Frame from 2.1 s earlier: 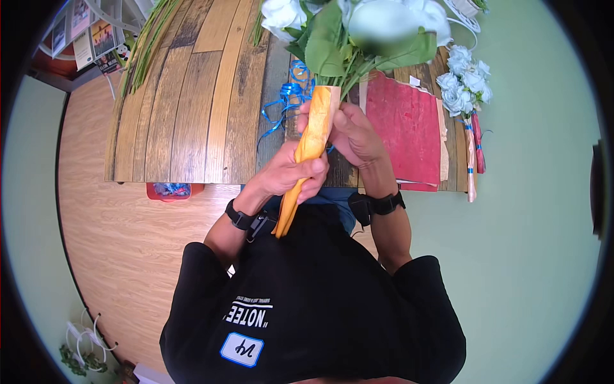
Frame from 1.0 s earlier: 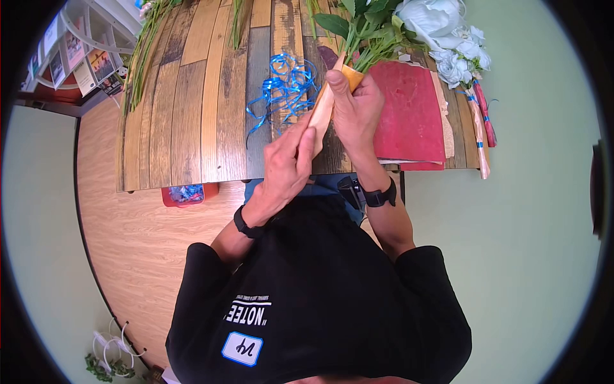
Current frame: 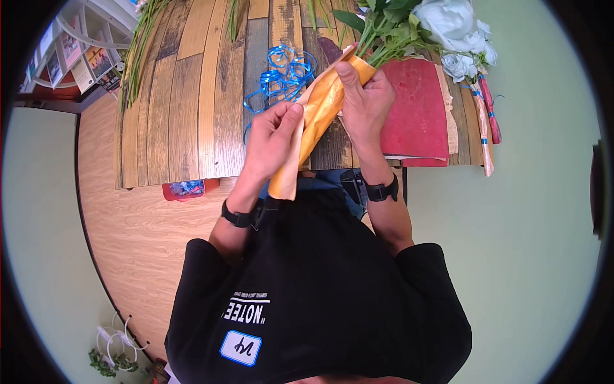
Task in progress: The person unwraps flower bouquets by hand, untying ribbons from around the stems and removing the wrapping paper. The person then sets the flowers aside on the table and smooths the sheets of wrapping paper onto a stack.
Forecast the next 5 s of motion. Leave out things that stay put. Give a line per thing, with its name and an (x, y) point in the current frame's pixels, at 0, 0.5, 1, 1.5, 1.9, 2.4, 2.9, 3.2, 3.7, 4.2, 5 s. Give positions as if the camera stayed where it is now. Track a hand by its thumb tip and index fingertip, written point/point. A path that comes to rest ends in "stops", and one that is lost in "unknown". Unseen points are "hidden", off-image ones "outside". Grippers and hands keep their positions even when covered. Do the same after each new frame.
bunch of white flowers with long green stems: (384, 40) (386, 35) (334, 29) (255, 23) (250, 21) (253, 27) (308, 21) (320, 19) (312, 13) (228, 26) (198, 30)
orange wrapping paper: (314, 123) (313, 121) (288, 116) (265, 126) (267, 120) (255, 134) (271, 119) (268, 106) (235, 97) (255, 125) (255, 141)
left hand: (297, 106)/(308, 117) (293, 129)/(291, 115) (303, 124)/(287, 95) (266, 114)/(262, 96) (258, 105)/(256, 92) (246, 106)/(270, 108) (223, 106)/(234, 87) (251, 115)/(256, 117) (269, 126)/(247, 96) (245, 116)/(231, 97) (228, 103)/(224, 91)
right hand: (340, 61)/(344, 58) (348, 54)/(349, 52) (287, 63)/(298, 57) (271, 96)/(272, 87) (275, 100)/(282, 87) (274, 83)/(289, 66) (258, 69)/(275, 62) (260, 69)/(280, 60) (249, 60)/(260, 63) (249, 66)/(275, 47) (245, 130)/(246, 89)

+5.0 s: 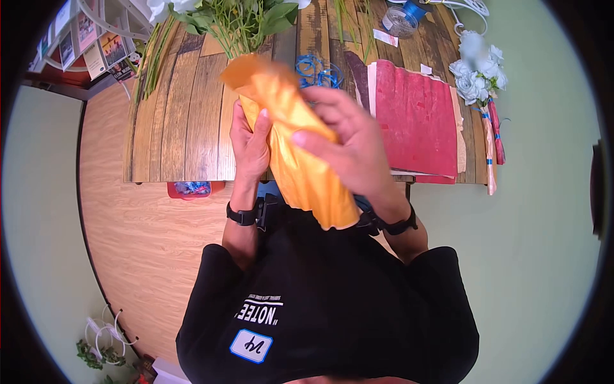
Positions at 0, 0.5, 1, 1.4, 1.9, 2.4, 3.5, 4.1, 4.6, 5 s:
bunch of white flowers with long green stems: (240, 29) (255, 36) (326, 40) (355, 31) (365, 37) (347, 37) (283, 12) (247, 12) outside outside
orange wrapping paper: (293, 149) (234, 141) (262, 143) (272, 127) (273, 126) (265, 124) (247, 113) (264, 101) (308, 95) (395, 116)
left hand: (265, 108)/(259, 95) (244, 117)/(288, 116) (258, 208)/(265, 199) (220, 126)/(243, 121) (230, 129)/(234, 125) (205, 131)/(204, 123) (292, 134)/(290, 131) (267, 127)/(275, 115) (228, 94)/(243, 113) (273, 1)/(275, 15)
right hand: (293, 138)/(294, 97) (298, 97)/(298, 98) (296, 73)/(290, 94) (318, 58)/(316, 70) (326, 66)/(316, 74) (307, 71)/(304, 75) (253, 98)/(264, 93) (287, 90)/(297, 110) (363, 84)/(350, 108) (449, 119)/(425, 132)

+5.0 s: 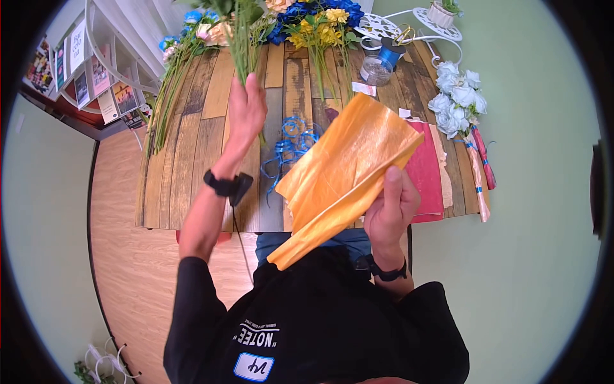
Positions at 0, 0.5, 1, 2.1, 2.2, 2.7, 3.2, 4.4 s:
bunch of white flowers with long green stems: (240, 24) (217, 56) (131, 87) outside outside (291, 16) (316, 44) (316, 44)
orange wrapping paper: (345, 173) (373, 197) (356, 212) (385, 210) (387, 207) (386, 194) (406, 187) (377, 152)
left hand: (252, 76)/(255, 87) (214, 99)/(214, 111) (129, 158)/(133, 170) (292, 35)/(281, 42) (290, 38)/(280, 44) (290, 60)/(280, 57) (328, 73)/(309, 55) (369, 158)/(363, 150)
right hand: (396, 166)/(375, 182) (423, 204)/(404, 202) (405, 200)/(388, 192) (434, 202)/(414, 204) (433, 198)/(413, 201) (427, 187)/(409, 193) (455, 179)/(433, 167) (413, 135)/(397, 151)

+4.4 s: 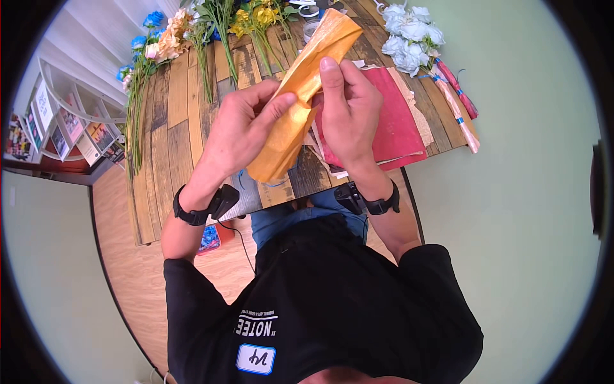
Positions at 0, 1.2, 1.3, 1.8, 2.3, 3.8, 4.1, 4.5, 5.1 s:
orange wrapping paper: (300, 94) (271, 76) (279, 69) (307, 67) (359, 81) (362, 114) (360, 116) (359, 111) (361, 117)
left hand: (294, 102)/(292, 99) (262, 44)/(247, 44) (251, 42)/(239, 38) (271, 36)/(270, 19) (313, 102)/(291, 83) (346, 125)/(337, 92) (349, 128)/(330, 99) (359, 149)/(344, 116) (343, 164)/(336, 135)
right hand: (326, 63)/(323, 86) (307, 26)/(315, 21) (318, 15)/(326, 15) (318, 25)/(330, 22) (401, 25)/(395, 33) (376, 109)/(386, 82) (379, 107)/(387, 82) (380, 126)/(386, 98) (442, 98)/(452, 88)

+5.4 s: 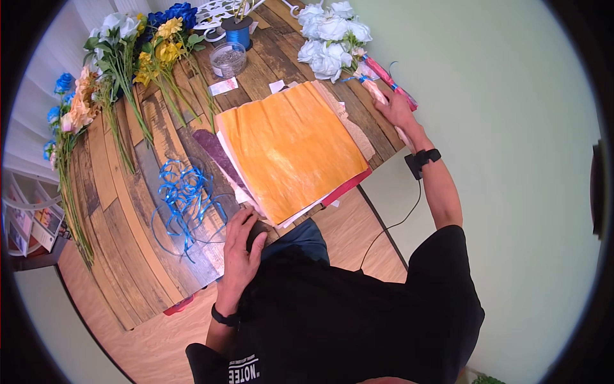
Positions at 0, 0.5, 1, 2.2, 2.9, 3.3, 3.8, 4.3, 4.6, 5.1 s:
pale blue rose bouquet in light pink paper: (362, 71) (305, 83) (132, 230) (174, 239) (176, 242) (182, 236) (173, 239) (174, 240) (164, 244) (164, 243)
blue ribbon: (365, 79) (314, 93) (145, 236) (176, 254) (171, 271) (183, 253) (180, 250) (180, 252) (171, 254) (168, 257)
left hand: (265, 234)/(256, 215) (248, 237)/(235, 212) (165, 240)/(168, 227) (197, 259)/(184, 249) (199, 262)/(205, 253) (203, 256)/(208, 249) (196, 258)/(205, 251) (197, 257)/(205, 254) (186, 261)/(197, 251) (185, 261)/(195, 249)
right hand: (376, 102)/(380, 94) (326, 135)/(330, 124) (184, 259)/(172, 239) (190, 249)/(191, 243) (201, 248)/(199, 243) (197, 252)/(193, 246) (204, 249)/(202, 246) (195, 253)/(194, 248) (197, 235)/(199, 235) (187, 260)/(183, 253)

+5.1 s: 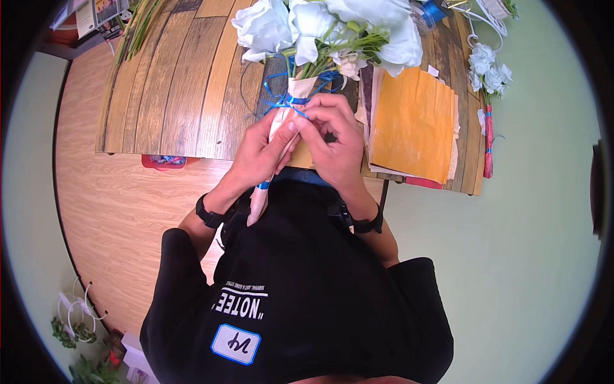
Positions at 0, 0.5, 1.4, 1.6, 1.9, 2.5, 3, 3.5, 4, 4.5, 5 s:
pale blue rose bouquet in light pink paper: (301, 86) (302, 90) (315, 97) (316, 105) (334, 103) (338, 101) (349, 100) (350, 96) (333, 90) (345, 101) (342, 99)
blue ribbon: (296, 102) (298, 108) (308, 113) (308, 117) (320, 114) (326, 115) (332, 112) (335, 106) (325, 102) (333, 117) (335, 115)
left hand: (291, 122)/(301, 121) (283, 123)/(311, 133) (306, 137)/(305, 117) (303, 138)/(302, 115) (299, 141)/(303, 108) (303, 137)/(304, 103) (304, 133)/(309, 105) (304, 141)/(313, 106) (319, 130)/(317, 120) (330, 138)/(342, 141) (330, 138)/(331, 135)
right hand: (298, 123)/(304, 113) (351, 108)/(352, 101) (311, 125)/(321, 117) (315, 128)/(320, 123) (322, 133)/(325, 132) (335, 161)/(327, 161) (326, 130)/(335, 124) (328, 125)/(336, 119) (364, 130)/(361, 126) (368, 131)/(374, 122) (339, 128)/(351, 119)

